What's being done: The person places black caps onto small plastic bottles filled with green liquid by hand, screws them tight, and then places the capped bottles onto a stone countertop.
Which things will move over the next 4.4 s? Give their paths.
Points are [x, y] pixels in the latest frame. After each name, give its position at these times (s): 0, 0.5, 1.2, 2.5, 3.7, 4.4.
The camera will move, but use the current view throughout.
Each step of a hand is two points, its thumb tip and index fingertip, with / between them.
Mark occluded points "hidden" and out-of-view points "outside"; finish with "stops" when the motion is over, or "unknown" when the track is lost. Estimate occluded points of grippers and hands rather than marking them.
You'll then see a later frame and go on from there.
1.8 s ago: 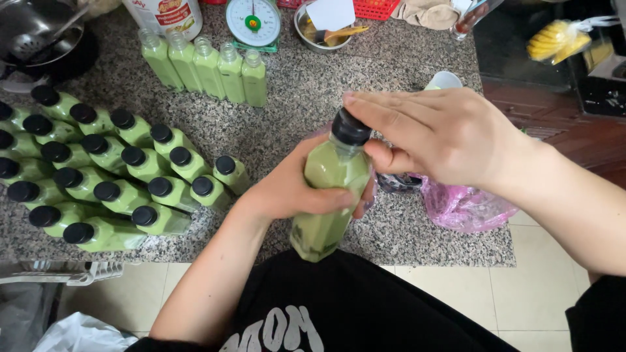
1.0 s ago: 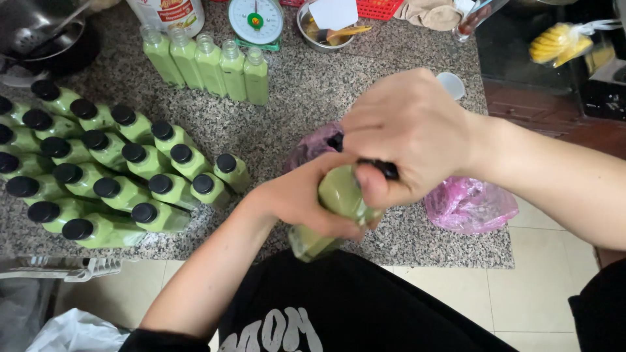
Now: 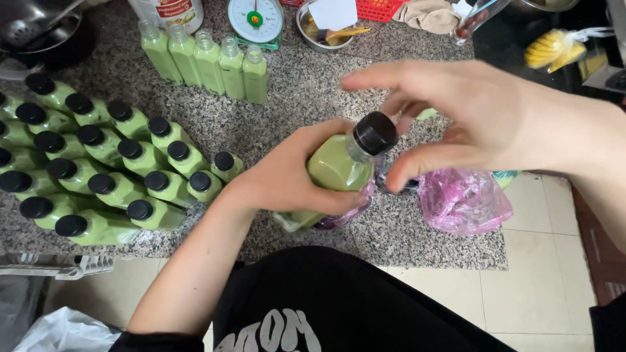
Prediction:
small bottle of green liquid: [331, 176] [343, 171] [346, 170] [351, 168] [273, 220] [292, 219]
black bottle cap: [376, 133] [383, 136] [385, 139] [388, 140] hidden [323, 209]
left hand: [357, 207]/[367, 148] [370, 202]/[369, 133] [370, 204]/[372, 140] [383, 195]/[363, 133] [300, 232]/[278, 198] [315, 228]/[294, 202]
right hand: [404, 178]/[356, 84] [412, 157]/[369, 135] [401, 170]/[361, 124] [421, 140]/[370, 151] [297, 210]/[291, 198] [319, 214]/[318, 202]

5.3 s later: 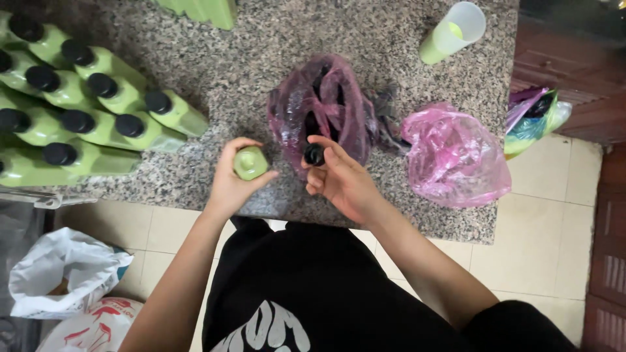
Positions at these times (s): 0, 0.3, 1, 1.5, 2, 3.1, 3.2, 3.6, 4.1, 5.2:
small bottle of green liquid: [250, 163] [248, 163] [233, 169] [234, 169] [239, 171] [238, 170] [237, 170] [237, 169] [244, 177] [205, 222]
black bottle cap: [313, 154] [278, 163] [225, 166] [202, 167] [232, 161] hidden hidden hidden hidden hidden
left hand: [276, 175]/[255, 145] [262, 196]/[232, 132] [246, 190]/[247, 147] [246, 185]/[240, 153] [246, 187]/[243, 152] [249, 183]/[239, 156] [249, 183]/[239, 156] [251, 172]/[235, 150] [250, 199]/[265, 174] [219, 230]/[242, 213]
right hand: [332, 150]/[311, 140] [290, 174]/[282, 150] [229, 176]/[232, 153] [213, 180]/[203, 150] [238, 164]/[257, 165] [222, 160]/[243, 156] [219, 162]/[238, 154] [229, 150]/[255, 163] [218, 186]/[221, 164] [198, 193]/[218, 178]

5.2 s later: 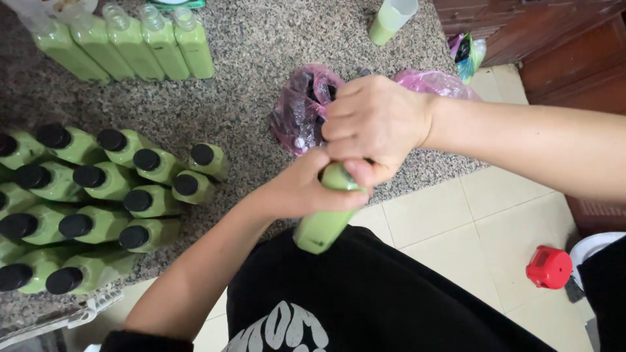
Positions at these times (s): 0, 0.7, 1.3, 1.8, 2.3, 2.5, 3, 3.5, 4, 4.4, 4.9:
small bottle of green liquid: [328, 210] [316, 168] [260, 207] [249, 213] [237, 219] stops
small bottle of green liquid: [195, 46] [195, 46] [195, 46] [195, 46] [195, 46] [195, 46] [195, 46] [195, 46] [203, 48] [209, 55] [260, 133]
black bottle cap: hidden [336, 124] [265, 206] [250, 213] [233, 220] stops
black bottle cap: hidden hidden hidden hidden hidden hidden hidden [343, 121] [355, 117] [364, 123] [298, 161]
dark patterned cloth: [380, 100] [380, 100] [379, 95] [407, 91] [413, 132] [414, 137] [400, 150] stops
pink plastic bag of black caps: [308, 110] [308, 110] [308, 110] [308, 110] [308, 110] [308, 110] [335, 113] [332, 110] stops
left hand: [359, 200]/[362, 185] [352, 149]/[346, 140] [288, 203]/[278, 187] [297, 194]/[277, 166] [418, 147]/[412, 143] [416, 150]/[414, 158] [333, 147]/[326, 130] [321, 150]/[300, 115] [211, 34]/outside [220, 51]/[207, 26] [276, 128]/[261, 110]
right hand: [349, 168]/[353, 154] [379, 40]/[381, 82] [377, 100]/[382, 107] [427, 75]/[414, 87] [431, 118]/[431, 119] [451, 115]/[436, 118] [371, 116]/[365, 112] [334, 122]/[339, 115] [355, 121]/[361, 107] [360, 131]/[361, 112] [297, 172]/[290, 155]

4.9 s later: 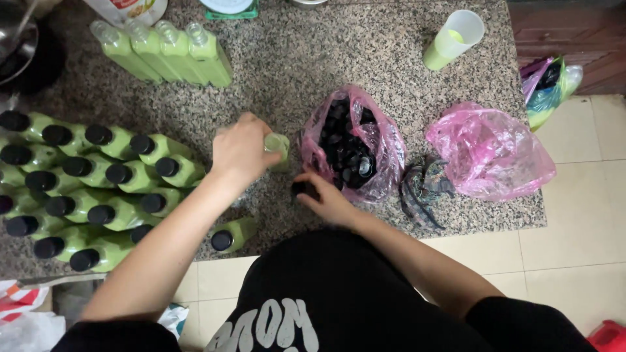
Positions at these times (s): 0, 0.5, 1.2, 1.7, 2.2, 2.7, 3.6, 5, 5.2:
small bottle of green liquid: [276, 152] [287, 175] [290, 173] [295, 175] [294, 174] [302, 211] [282, 182] [188, 127] [188, 127]
black bottle cap: [302, 189] [318, 178] [296, 169] [299, 172] [299, 170] [311, 175] hidden hidden hidden
left hand: [277, 159]/[266, 139] [294, 187]/[279, 167] [305, 181]/[286, 159] [307, 183]/[286, 162] [304, 182]/[284, 160] [315, 209]/[308, 181] [319, 173]/[305, 152] unknown
right hand: [299, 200]/[296, 181] [315, 189]/[320, 170] [283, 190]/[277, 164] [286, 184]/[290, 164] [273, 185]/[290, 166] [289, 215]/[286, 172] [309, 141]/[325, 163] [351, 160]/[356, 151] [347, 151]/[355, 145]

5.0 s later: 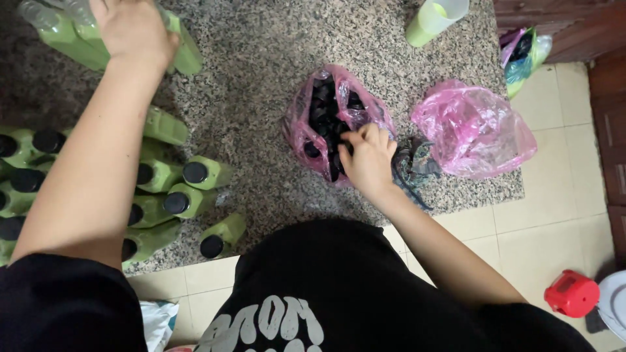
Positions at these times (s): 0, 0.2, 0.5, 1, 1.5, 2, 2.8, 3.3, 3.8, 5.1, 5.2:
small bottle of green liquid: hidden [185, 48] [209, 68] [281, 156] [279, 168] [282, 165] [282, 164] [305, 193] [319, 160] [298, 235] [303, 240]
black bottle cap: hidden hidden [352, 131] [319, 139] [302, 163] [274, 170] [279, 166] [314, 187] [328, 147] [332, 245] [332, 254]
right hand: [341, 150]/[345, 140] [335, 140]/[343, 133] [344, 129]/[345, 127] [333, 146]/[332, 130] [305, 177]/[302, 149] [281, 181]/[265, 147] [281, 174]/[276, 153] [321, 198]/[317, 161] [313, 140]/[341, 121] [322, 235]/[306, 177] [330, 237]/[330, 193]

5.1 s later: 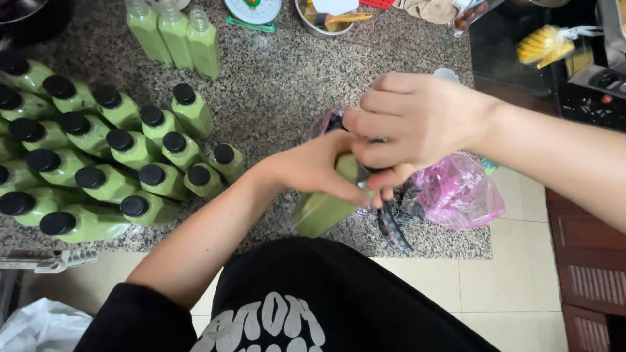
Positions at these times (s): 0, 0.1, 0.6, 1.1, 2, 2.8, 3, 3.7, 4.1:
small bottle of green liquid: [331, 198] [334, 203] [347, 136] [253, 119] [219, 120] stops
small bottle of green liquid: [204, 46] [204, 46] [204, 46] [204, 46] [224, 45] [342, 140] [340, 149] [307, 163] [301, 166]
black bottle cap: [383, 177] [383, 182] [299, 130] [261, 107] [213, 104] stops
black bottle cap: hidden hidden hidden hidden hidden hidden [348, 142] [308, 166] [307, 168]
left hand: [365, 200]/[385, 174] [367, 211]/[389, 176] [368, 151]/[359, 123] [272, 127]/[264, 112] [218, 39]/[188, 13] [314, 167]/[303, 155] [318, 173]/[308, 164] [321, 181]/[311, 154] [323, 181]/[310, 156]
right hand: [365, 183]/[363, 135] [369, 190]/[377, 152] [351, 114]/[357, 120] [368, 135]/[375, 143] [369, 173]/[376, 177] [331, 146]/[347, 136] [342, 148]/[355, 134] [318, 177]/[311, 154] [314, 178]/[321, 164]

